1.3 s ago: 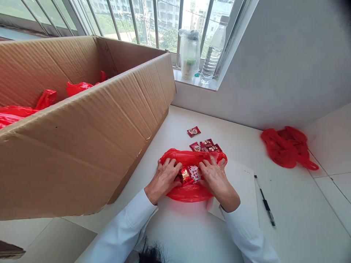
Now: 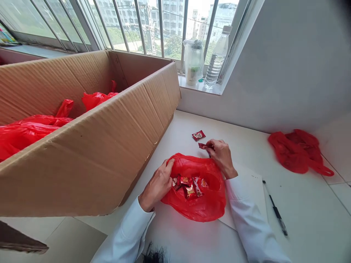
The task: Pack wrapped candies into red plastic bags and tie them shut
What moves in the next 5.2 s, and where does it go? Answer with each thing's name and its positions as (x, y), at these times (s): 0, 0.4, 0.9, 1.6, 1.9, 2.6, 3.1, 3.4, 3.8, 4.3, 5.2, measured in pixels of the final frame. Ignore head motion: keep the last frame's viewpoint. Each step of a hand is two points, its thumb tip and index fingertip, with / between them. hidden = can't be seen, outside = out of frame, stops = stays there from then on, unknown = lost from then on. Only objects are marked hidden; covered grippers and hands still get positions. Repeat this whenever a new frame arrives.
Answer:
red plastic bag with candies: (195, 188) (194, 191) (192, 188) (191, 188) (185, 192) (187, 191) (195, 193) (190, 196) (194, 193) (195, 191) (196, 190)
dark red wrapped candy: (203, 146) (187, 176) (178, 181) (177, 185) (177, 183) (178, 181) hidden hidden hidden hidden hidden
left hand: (165, 178)/(179, 162) (166, 177)/(181, 160) (172, 183)/(177, 179) (170, 194)/(175, 180) (156, 196)/(169, 183) (163, 188)/(172, 185) (166, 182)/(171, 187) (169, 178)/(174, 183) (171, 174)/(175, 180) (177, 174)/(177, 181) (176, 183)/(179, 185)
right hand: (206, 147)/(205, 147) (197, 167)/(192, 170) (188, 180)/(185, 178) (190, 177)/(185, 177) (190, 180)/(189, 187) (191, 175)/(182, 175) (219, 197)/(220, 204) (199, 186)/(192, 182) (204, 183)/(198, 184) (211, 186)/(206, 183) (211, 177)/(206, 182)

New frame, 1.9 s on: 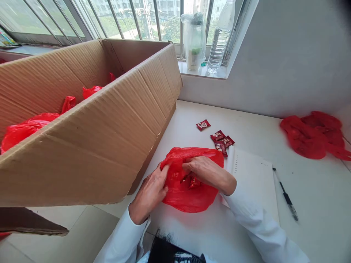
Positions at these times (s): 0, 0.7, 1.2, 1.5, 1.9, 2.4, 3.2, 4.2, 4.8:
red plastic bag with candies: (190, 180) (192, 179) (200, 181) (195, 184) (199, 181) (200, 179) (200, 178) (197, 179) (203, 174)
left hand: (162, 185)/(174, 173) (168, 177)/(177, 174) (171, 172)/(176, 176) (173, 168)/(179, 172) (175, 164)/(179, 169) (181, 164)/(181, 170) (181, 172)/(184, 174) (172, 176)/(184, 166) (192, 165)/(197, 155)
right hand: (195, 169)/(194, 176) (195, 164)/(186, 165) (224, 184)/(225, 191) (204, 174)/(197, 171) (209, 171)/(202, 172) (216, 174)/(211, 171) (215, 166)/(211, 170) (212, 162)/(206, 167) (215, 168)/(209, 161)

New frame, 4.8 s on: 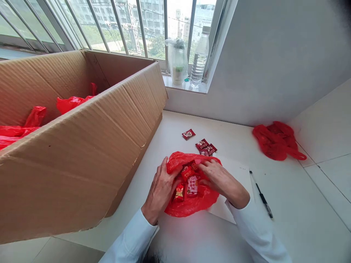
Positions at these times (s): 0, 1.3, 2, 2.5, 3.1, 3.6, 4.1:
left hand: (179, 177)/(184, 166) (180, 181)/(182, 178) (180, 184)/(181, 181) (185, 165)/(187, 168) (183, 160)/(184, 167) (186, 167)/(185, 170) (187, 167)/(187, 166)
right hand: (202, 178)/(196, 171) (200, 183)/(194, 183) (188, 180)/(186, 183) (193, 168)/(198, 172) (189, 165)/(188, 171) (190, 166)/(188, 169) (189, 167)/(190, 168)

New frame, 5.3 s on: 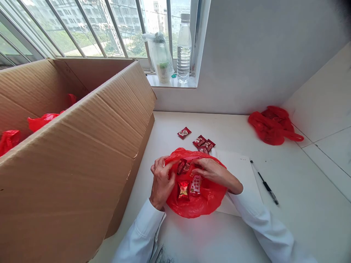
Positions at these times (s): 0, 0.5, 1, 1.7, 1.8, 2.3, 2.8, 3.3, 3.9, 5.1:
red plastic bag with candies: (194, 183) (193, 185) (193, 183) (193, 185) (193, 184) (195, 181) (197, 178) (202, 177) (191, 161) (179, 144)
left hand: (170, 169)/(180, 161) (175, 171)/(183, 167) (178, 172)/(184, 171) (174, 171)/(180, 170) (173, 170)/(180, 168) (193, 187)/(194, 176) (170, 168)/(178, 160) (167, 168)/(168, 150) (144, 124)/(151, 115) (157, 134)/(158, 138)

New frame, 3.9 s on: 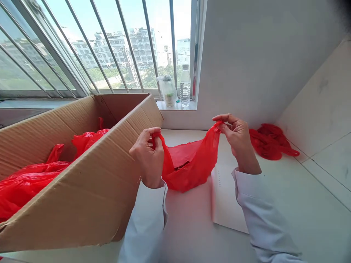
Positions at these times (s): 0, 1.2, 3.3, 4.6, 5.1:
red plastic bag with candies: (188, 166) (180, 155) (185, 163) (179, 171) (174, 171)
left hand: (156, 139)/(161, 133) (164, 147)/(164, 150) (199, 153)/(196, 151) (185, 163)/(184, 162) unknown
right hand: (217, 124)/(213, 121) (192, 133)/(195, 125) (190, 151)/(178, 147) (198, 154)/(196, 155) unknown

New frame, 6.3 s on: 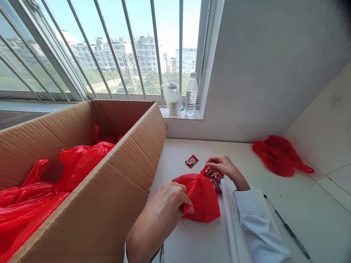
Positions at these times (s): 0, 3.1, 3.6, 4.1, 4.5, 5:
red plastic bag with candies: (200, 197) (105, 142) stops
crumpled red plastic bag: (275, 159) (275, 159) (275, 159) (268, 156) (265, 179) (281, 225)
right hand: (206, 165)/(206, 168) (160, 108)/(157, 110) (249, 158)/(247, 152) (269, 166)/(271, 164) (270, 176)/(267, 170) (262, 191)/(256, 183)

